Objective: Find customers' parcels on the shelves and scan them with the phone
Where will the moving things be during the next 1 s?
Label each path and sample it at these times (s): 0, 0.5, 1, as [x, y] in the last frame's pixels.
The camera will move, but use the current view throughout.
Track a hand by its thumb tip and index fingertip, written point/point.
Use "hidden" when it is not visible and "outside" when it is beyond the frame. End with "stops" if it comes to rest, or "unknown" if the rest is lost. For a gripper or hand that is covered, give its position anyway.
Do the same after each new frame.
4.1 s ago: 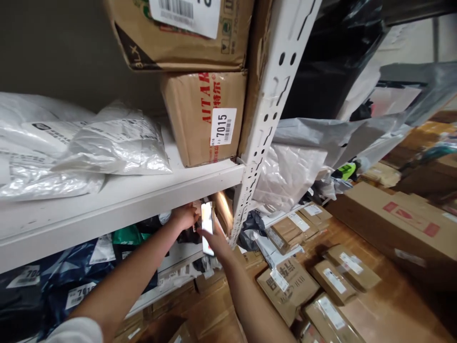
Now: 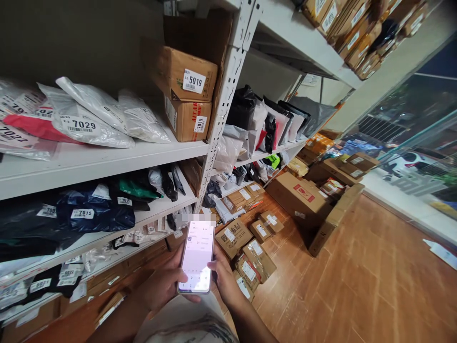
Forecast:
smartphone with lit screen: [197, 257] [191, 256] [182, 261]
left hand: [185, 279]/[192, 238] [175, 278]/[190, 236] [163, 283]/[179, 238]
right hand: [209, 265]/[202, 244] [199, 251]/[193, 250] [193, 265]/[185, 256]

